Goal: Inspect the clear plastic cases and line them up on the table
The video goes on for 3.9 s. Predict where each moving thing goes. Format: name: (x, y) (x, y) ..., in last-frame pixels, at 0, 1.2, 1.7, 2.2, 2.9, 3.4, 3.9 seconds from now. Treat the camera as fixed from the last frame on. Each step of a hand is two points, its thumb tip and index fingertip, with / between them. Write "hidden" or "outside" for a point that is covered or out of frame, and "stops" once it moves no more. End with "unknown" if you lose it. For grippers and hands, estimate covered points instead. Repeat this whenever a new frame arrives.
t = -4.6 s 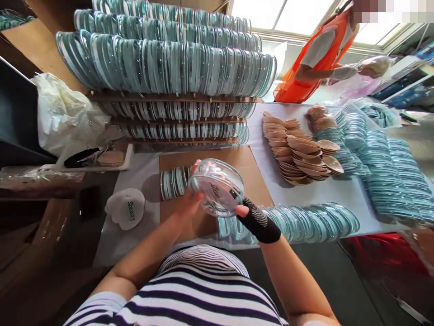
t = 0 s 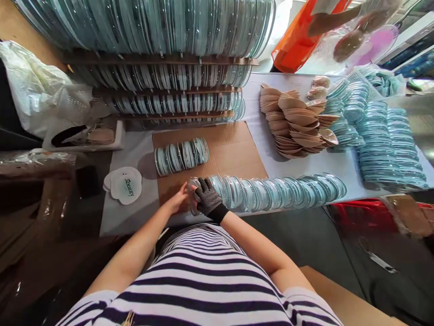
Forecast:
clear plastic case with teal trim: (197, 195) (209, 199) stops
clear plastic case with teal trim: (201, 151) (204, 145) (207, 173) (203, 187) (195, 199) (196, 180) (186, 203)
right hand: (195, 204)/(192, 188) (218, 145)/(219, 135) (220, 198)/(200, 180) (230, 179)/(199, 180) (201, 236)/(185, 210) (186, 205)/(181, 197) (199, 199)/(194, 194)

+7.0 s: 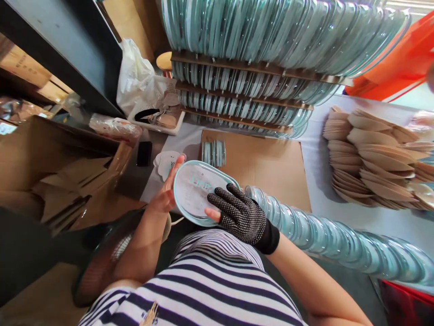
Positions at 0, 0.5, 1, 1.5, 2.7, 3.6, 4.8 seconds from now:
clear plastic case with teal trim: (205, 193) (225, 209) (222, 225) (228, 209) (242, 215) (241, 212) (229, 209)
left hand: (176, 192)/(189, 163) (201, 182)/(210, 180) (218, 213)/(232, 192) (219, 205)/(233, 188) (237, 211)/(246, 197) (235, 211)/(241, 194) (234, 182)/(235, 183)
right hand: (218, 215)/(207, 208) (220, 229)/(212, 227) (233, 248)/(219, 207) (244, 218)/(241, 188) (265, 194)/(229, 195) (255, 194)/(247, 183) (244, 192)/(240, 180)

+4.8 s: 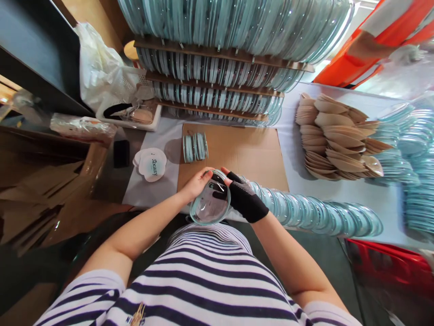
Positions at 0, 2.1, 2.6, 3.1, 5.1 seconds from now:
clear plastic case with teal trim: (210, 197) (191, 192) (206, 192) (200, 189) hidden
clear plastic case with teal trim: (201, 147) (201, 147) (201, 147) (210, 140) (217, 182)
left hand: (214, 171)/(216, 172) (180, 172)/(189, 177) (204, 185)/(198, 176) (195, 176)/(188, 167) (177, 183)/(194, 154)
right hand: (223, 179)/(220, 169) (194, 192)/(197, 168) (204, 165)/(205, 154) (215, 142)/(215, 142) (211, 217)/(199, 205)

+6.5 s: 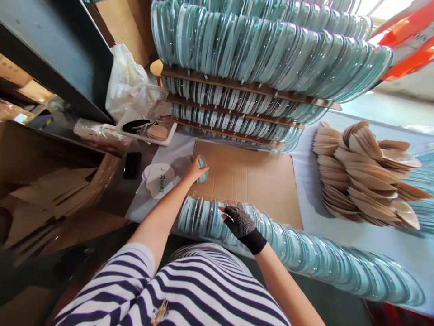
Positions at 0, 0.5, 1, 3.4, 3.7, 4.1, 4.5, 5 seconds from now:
clear plastic case with teal trim: (202, 168) (213, 181) (219, 217) (172, 221) stops
left hand: (207, 168)/(198, 154) (200, 184)/(197, 163) (203, 217)/(218, 194) (196, 205)/(196, 186) (258, 244)/(260, 227) (270, 261)/(283, 240) (280, 267)/(291, 244) (316, 277)/(332, 262)
right hand: (224, 214)/(218, 208) (216, 214)/(229, 187) (252, 231)/(232, 213) (248, 255)/(246, 246) (272, 296)/(269, 284) (329, 307)/(328, 287) (322, 280)/(328, 259) (391, 290)/(389, 282)

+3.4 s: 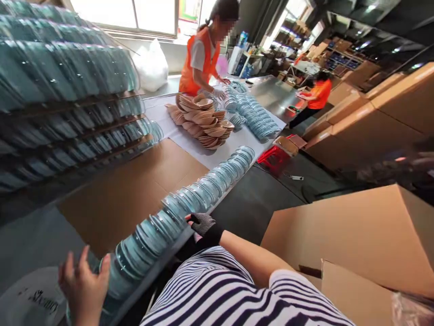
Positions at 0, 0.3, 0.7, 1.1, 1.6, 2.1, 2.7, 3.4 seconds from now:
left hand: (110, 255)/(91, 242) (186, 210)/(180, 199) (209, 207)/(203, 189) (215, 203)/(207, 186) (228, 185)/(226, 171) (231, 185)/(232, 171) (225, 187)/(212, 175) (217, 202)/(211, 184)
right hand: (190, 224)/(184, 221) (223, 222)/(218, 219) (241, 191)/(235, 183) (232, 183)/(225, 172) (248, 157)/(247, 155) (238, 170)/(234, 163) (231, 182)/(221, 175) (230, 179)/(218, 177)

